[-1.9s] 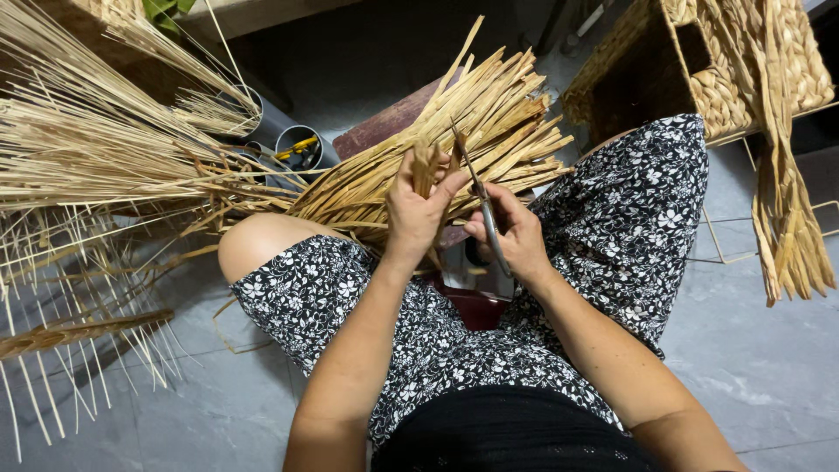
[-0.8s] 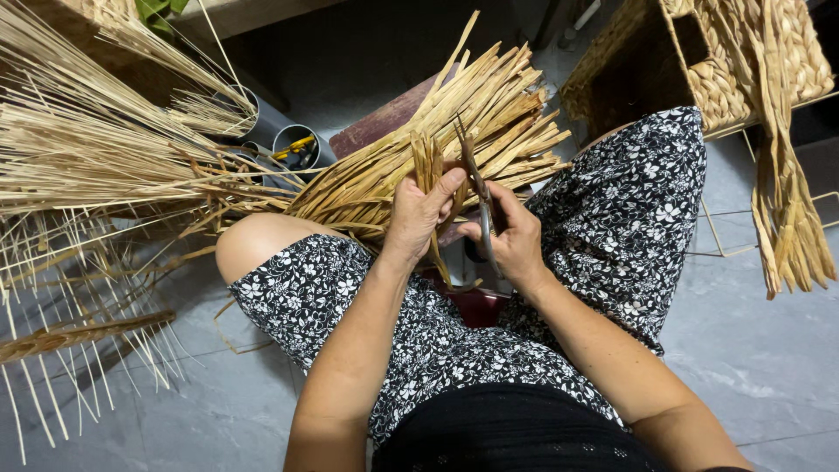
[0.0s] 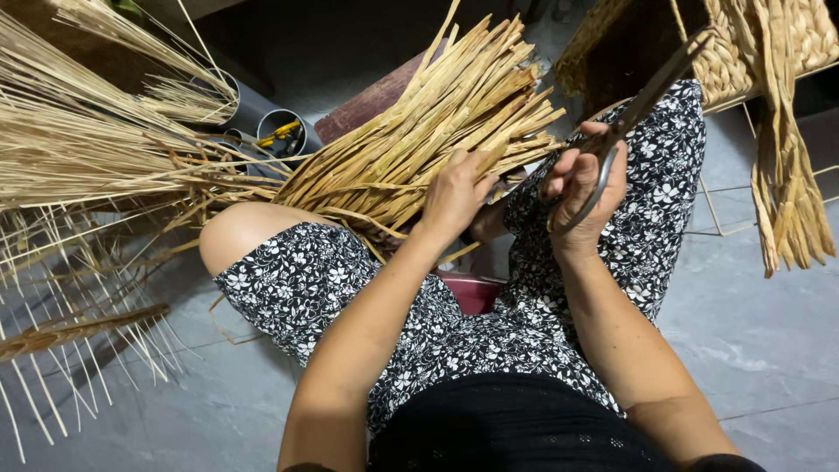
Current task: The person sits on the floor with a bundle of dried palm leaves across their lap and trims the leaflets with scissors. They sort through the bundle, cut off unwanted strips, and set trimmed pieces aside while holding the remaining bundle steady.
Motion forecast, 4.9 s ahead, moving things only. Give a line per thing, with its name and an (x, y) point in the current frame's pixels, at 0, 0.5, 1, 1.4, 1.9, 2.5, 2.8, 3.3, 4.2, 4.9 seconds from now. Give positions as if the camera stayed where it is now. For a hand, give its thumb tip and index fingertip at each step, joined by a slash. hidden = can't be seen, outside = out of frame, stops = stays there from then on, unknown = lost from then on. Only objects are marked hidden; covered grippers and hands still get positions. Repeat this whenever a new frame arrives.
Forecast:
metal scissors: (616, 134) (564, 141) (517, 159) (500, 162) (527, 144) (514, 146) (569, 121) (589, 119) (503, 160) (523, 147)
small bunch of dried leaf strips: (459, 190) (420, 174) (402, 175) (421, 170) (376, 138) (388, 149) (407, 151) (435, 177) (425, 166) (384, 140)
left hand: (496, 179)/(486, 160) (454, 152)/(449, 146) (436, 162)/(434, 148) (459, 154)/(455, 141) (398, 84)/(393, 88) (403, 99)/(395, 96) (440, 143)/(436, 140) (474, 179)/(468, 164) (454, 147)/(456, 136) (401, 97)/(406, 105)
right hand: (591, 157)/(586, 130) (533, 161)/(540, 137) (494, 186)/(508, 151) (485, 197)/(497, 163) (505, 174)/(510, 155) (497, 168)/(498, 153) (533, 147)/(541, 122) (534, 151)/(556, 117) (485, 196)/(497, 151) (502, 178)/(510, 145)

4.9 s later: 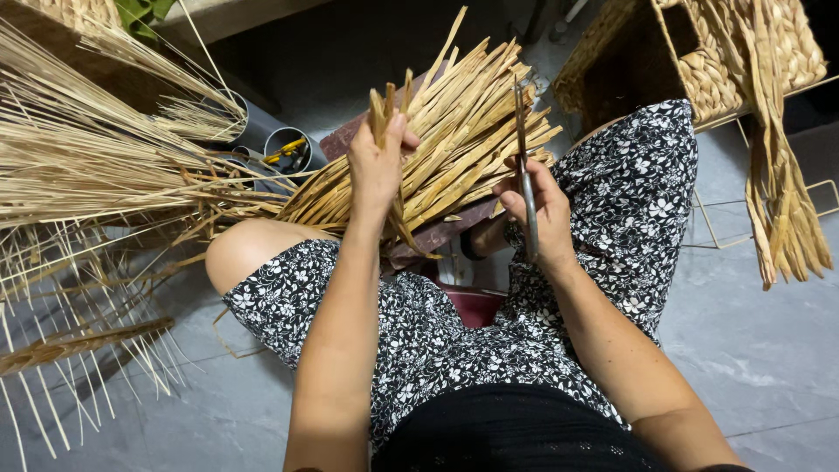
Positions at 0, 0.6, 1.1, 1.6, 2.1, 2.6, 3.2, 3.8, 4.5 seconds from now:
metal scissors: (523, 164) (532, 154) (602, 139) (561, 141) (513, 177) (489, 184) (489, 185) (492, 183) (527, 164)
small bunch of dried leaf strips: (388, 157) (412, 169) (411, 210) (436, 193) (436, 185) (440, 187) (440, 186) (436, 184) (399, 162)
left hand: (404, 116)/(409, 123) (439, 145)/(430, 143) (448, 214)/(445, 207) (473, 188)/(469, 172) (467, 169)/(463, 161) (469, 172)/(467, 163) (468, 170)/(465, 170) (460, 165)/(462, 164) (423, 135)/(421, 134)
right hand: (502, 194)/(510, 162) (511, 177)/(517, 155) (553, 159)/(572, 132) (513, 176)/(533, 148) (487, 201)/(501, 161) (464, 217)/(489, 173) (467, 215)/(485, 181) (469, 213)/(485, 183) (495, 191)/(508, 176)

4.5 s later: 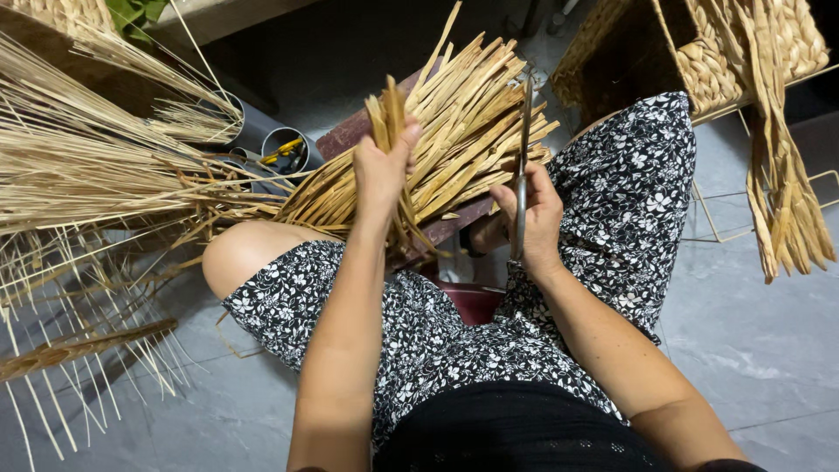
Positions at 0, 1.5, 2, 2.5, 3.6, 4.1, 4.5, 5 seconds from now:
metal scissors: (523, 160) (593, 132) (562, 137) (540, 151) (487, 177) (486, 178) (500, 179) (528, 156)
small bunch of dried leaf strips: (395, 160) (408, 193) (453, 183) (451, 185) (439, 180) (439, 181) (434, 180) (394, 152)
left hand: (418, 132)/(417, 132) (440, 187)/(440, 177) (487, 180)/(485, 165) (477, 175)/(474, 161) (465, 161)/(460, 160) (465, 161)/(460, 155) (453, 153)/(454, 149) (417, 118)/(411, 120)
right hand: (492, 188)/(504, 172) (541, 155)/(566, 124) (517, 173)/(535, 137) (507, 181)/(521, 145) (465, 208)/(489, 167) (468, 208)/(484, 174) (480, 200)/(490, 178) (503, 178)/(507, 164)

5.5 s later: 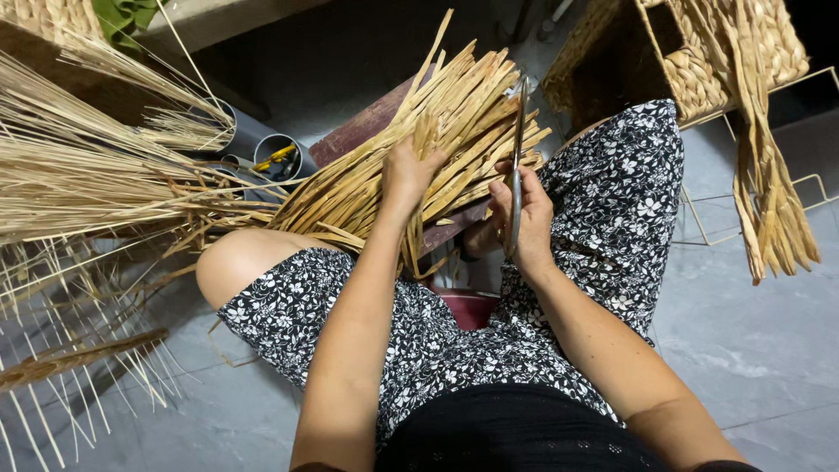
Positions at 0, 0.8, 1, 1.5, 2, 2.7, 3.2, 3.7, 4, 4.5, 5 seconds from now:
metal scissors: (516, 164) (595, 139) (568, 142) (498, 177) (481, 182) (481, 184) (523, 167) (531, 159) (577, 143) (564, 143) (516, 165)
small bunch of dried leaf strips: (418, 181) (420, 202) (439, 197) (440, 184) (438, 185) (440, 185) (424, 176) (421, 182) (411, 206) (415, 197) (443, 190)
left hand: (442, 154)/(430, 151) (452, 202)/(448, 187) (477, 191)/(475, 167) (466, 168)/(464, 169) (463, 167)/(461, 170) (466, 167)/(464, 170) (451, 152)/(439, 156) (441, 158)/(429, 161) (444, 193)/(430, 190) (447, 189)/(440, 184) (468, 178)/(463, 165)
right hand: (495, 183)/(498, 170) (539, 165)/(564, 132) (516, 172)/(540, 141) (474, 205)/(497, 163) (458, 216)/(487, 170) (462, 214)/(474, 181) (498, 184)/(500, 175) (504, 175)/(511, 159) (528, 164)/(549, 135) (515, 174)/(537, 139) (488, 188)/(505, 155)

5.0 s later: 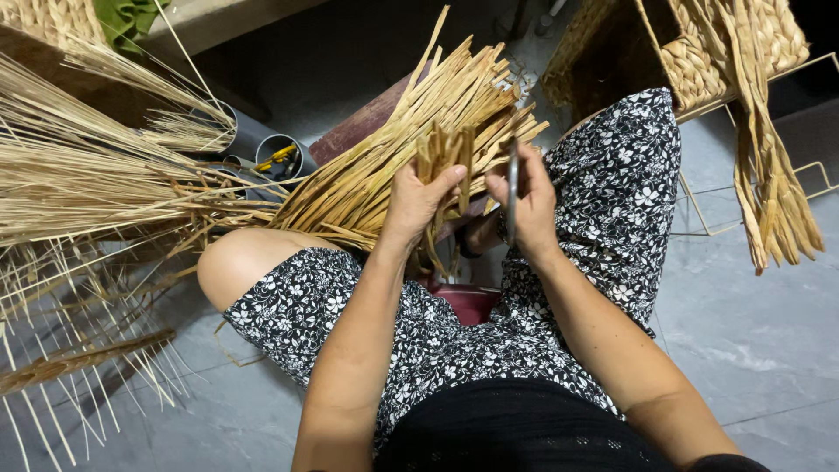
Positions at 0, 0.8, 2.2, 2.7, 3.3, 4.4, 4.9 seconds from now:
metal scissors: (513, 157) (474, 178) (521, 156) (518, 156) (517, 156) (569, 130) (554, 133)
small bunch of dried leaf strips: (440, 184) (428, 183) (414, 177) (413, 176) (416, 178) (408, 192) (442, 197)
left hand: (464, 171)/(460, 159) (457, 164)/(451, 158) (426, 146)/(413, 141) (427, 153)/(412, 144) (429, 151)/(415, 142) (433, 176)/(433, 166) (479, 195)/(472, 167)
right hand: (485, 181)/(501, 147) (454, 210)/(470, 169) (503, 171)/(499, 161) (499, 171)/(497, 161) (498, 171)/(494, 161) (517, 155)/(541, 125) (507, 159)/(526, 127)

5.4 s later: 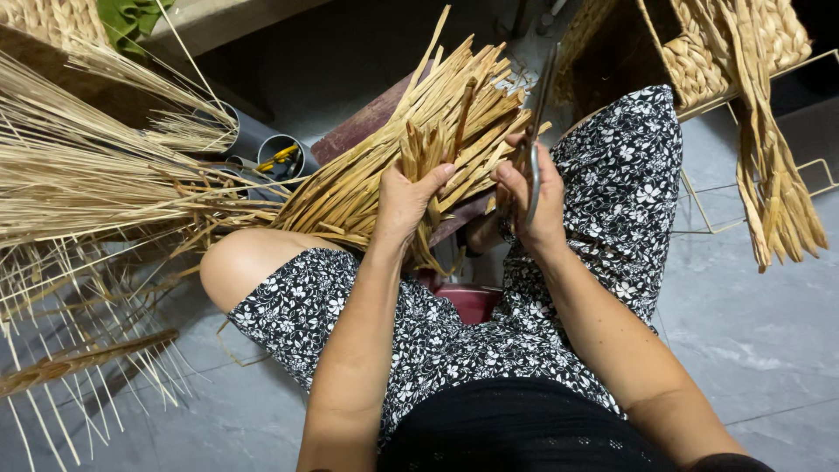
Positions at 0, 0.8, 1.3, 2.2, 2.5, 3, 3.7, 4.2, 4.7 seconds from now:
metal scissors: (532, 142) (470, 181) (471, 187) (463, 174) (444, 164) (434, 175) (431, 166) (408, 175) (411, 208)
small bunch of dried leaf strips: (423, 186) (403, 185) (400, 189) (348, 173) (272, 178) (56, 280) outside outside outside
left hand: (451, 166)/(445, 159) (428, 160)/(427, 155) (429, 169)/(423, 158) (380, 146)/(375, 136) (291, 132)/(289, 112) outside outside outside outside
right hand: (502, 166)/(510, 140) (461, 215)/(465, 179) (466, 219)/(465, 189) (460, 212)/(467, 180) (447, 198)/(456, 156) (444, 196)/(444, 161) (441, 188)/(444, 151) (404, 204)/(409, 135) (262, 318)/(242, 269)

